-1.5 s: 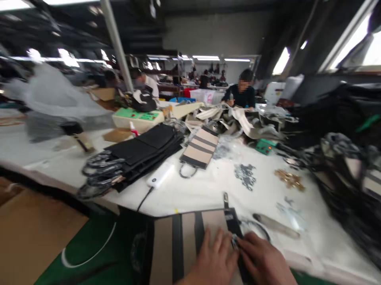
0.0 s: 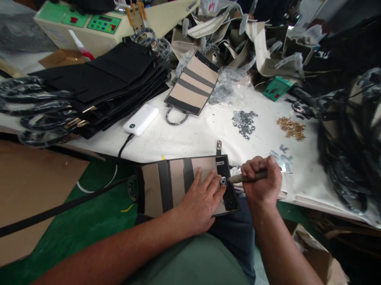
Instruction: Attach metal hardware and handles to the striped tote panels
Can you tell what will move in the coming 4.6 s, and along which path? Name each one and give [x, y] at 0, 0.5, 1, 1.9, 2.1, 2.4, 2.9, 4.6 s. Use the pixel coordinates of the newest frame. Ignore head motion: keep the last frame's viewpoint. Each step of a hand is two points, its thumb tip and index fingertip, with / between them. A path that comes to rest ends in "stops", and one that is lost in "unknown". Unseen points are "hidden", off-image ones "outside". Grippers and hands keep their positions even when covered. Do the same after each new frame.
tape-wrapped metal hand tool: [249, 177] [245, 176] [234, 177] [240, 179] [218, 191] [209, 197] [230, 177] hidden
left hand: [218, 218]/[226, 187] [218, 218]/[226, 187] [214, 219]/[226, 187] [213, 220]/[225, 188] [217, 213]/[226, 186] [216, 210]/[225, 186] [214, 220]/[224, 188] unknown
right hand: [271, 158]/[264, 171] [266, 159]/[261, 172] [223, 169]/[227, 181] [231, 166]/[233, 180] [205, 185]/[209, 196] [199, 189]/[203, 197] [231, 170]/[235, 185] unknown

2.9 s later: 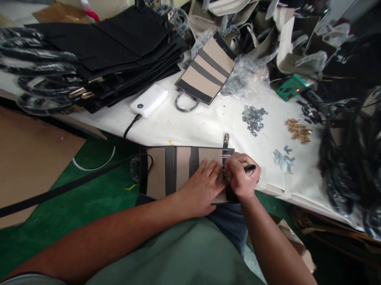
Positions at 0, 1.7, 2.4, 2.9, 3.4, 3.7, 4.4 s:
beige and black striped tote panel: [189, 174] hidden hidden hidden [214, 175] [242, 202] [250, 195]
tape-wrapped metal hand tool: [243, 171] hidden hidden hidden [231, 154] [278, 174] [244, 171]

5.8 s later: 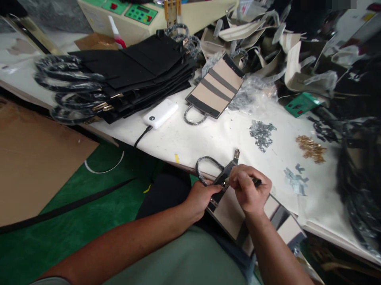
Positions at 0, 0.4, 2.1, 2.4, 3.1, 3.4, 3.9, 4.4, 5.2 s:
beige and black striped tote panel: [250, 214] [252, 215] [294, 230] [296, 233] [279, 228] [301, 251] outside [258, 234] [248, 233]
tape-wrapped metal hand tool: [245, 182] [272, 192] [266, 156] stops
square silver backing plate: [226, 182] [227, 184] hidden hidden [259, 193] [286, 193] outside [228, 199] [228, 212]
right hand: [248, 171]/[246, 185] [254, 180]/[253, 194] [267, 220]/[274, 191] [272, 219]/[280, 189] [327, 244]/[310, 231] [367, 259]/[326, 237] outside [289, 212]/[275, 214] [270, 217]/[245, 204]

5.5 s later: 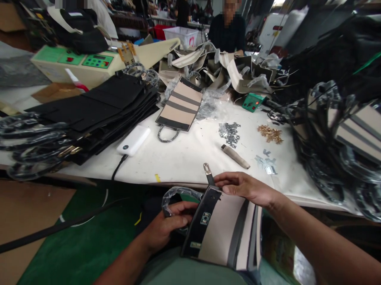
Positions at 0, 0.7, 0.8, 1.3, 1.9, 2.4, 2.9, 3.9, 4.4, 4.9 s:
beige and black striped tote panel: [226, 230] [225, 218] [221, 215] [225, 212] [219, 214] [216, 215] [216, 215] [216, 215] [218, 215] [218, 212]
square silver backing plate: [205, 219] [201, 195] stops
small rectangular silver washer: hidden hidden hidden [272, 167] [267, 165] [206, 176] [206, 175] [207, 176] [209, 178] [210, 178]
left hand: [190, 221]/[200, 206] [195, 199]/[198, 185] [203, 190]/[208, 180] [204, 183]/[208, 175] [203, 185]/[207, 176] [203, 185]/[206, 176] [204, 185]/[206, 175] [204, 180]/[207, 173] [205, 178]/[207, 176] [207, 179]/[209, 175]
right hand: [224, 189]/[212, 181] [208, 174]/[206, 166] [209, 173]/[210, 165] [274, 168]/[274, 168] [264, 167]/[267, 167] [209, 177]/[209, 180] [209, 177]/[209, 180] [208, 177]/[210, 181] [214, 181]/[211, 182] [214, 181]/[212, 182]

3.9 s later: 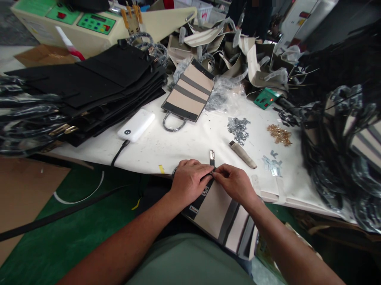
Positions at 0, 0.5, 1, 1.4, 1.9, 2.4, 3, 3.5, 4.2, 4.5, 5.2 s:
beige and black striped tote panel: [221, 214] [222, 214] [223, 210] [225, 210] [225, 206] [226, 203] [227, 204] [225, 205] [224, 206] [223, 207] [223, 212]
tape-wrapped metal hand tool: [243, 154] [243, 154] [243, 154] [243, 154] [243, 154] [243, 154] [243, 154] [243, 154] [243, 154] [243, 154] [244, 177]
right hand: [214, 174]/[216, 177] [221, 178]/[218, 179] [220, 179]/[218, 179] [221, 181]/[218, 178] [221, 182]/[218, 174] [219, 185]/[216, 177] [219, 184]/[216, 177] [219, 177]/[216, 173] [218, 180]/[215, 176] [236, 159]/[237, 152] [262, 163]/[259, 172]

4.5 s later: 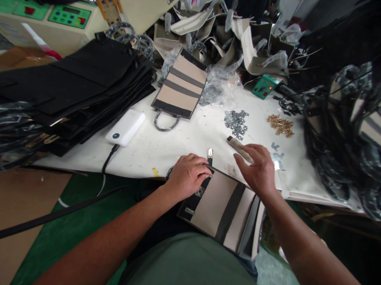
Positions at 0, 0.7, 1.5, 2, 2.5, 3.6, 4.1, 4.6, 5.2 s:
beige and black striped tote panel: [221, 209] [222, 214] [217, 212] [218, 213] [221, 214] [219, 212] [219, 215] stops
tape-wrapped metal hand tool: [240, 150] [241, 178] [230, 178] [228, 188] [222, 174] [239, 183] [215, 169] [225, 179] [223, 177]
left hand: [208, 175]/[210, 177] [207, 174]/[211, 175] [206, 175]/[211, 176] [208, 175]/[209, 173] [205, 171]/[207, 166] [207, 172]/[208, 169] [208, 173]/[205, 172] stops
right hand: [233, 157]/[234, 149] [261, 162]/[257, 171] [249, 167]/[246, 181] [225, 179]/[226, 192] [218, 166]/[224, 180] [219, 171]/[225, 187] [204, 159]/[214, 174] [220, 170]/[226, 185] [211, 166]/[219, 180]

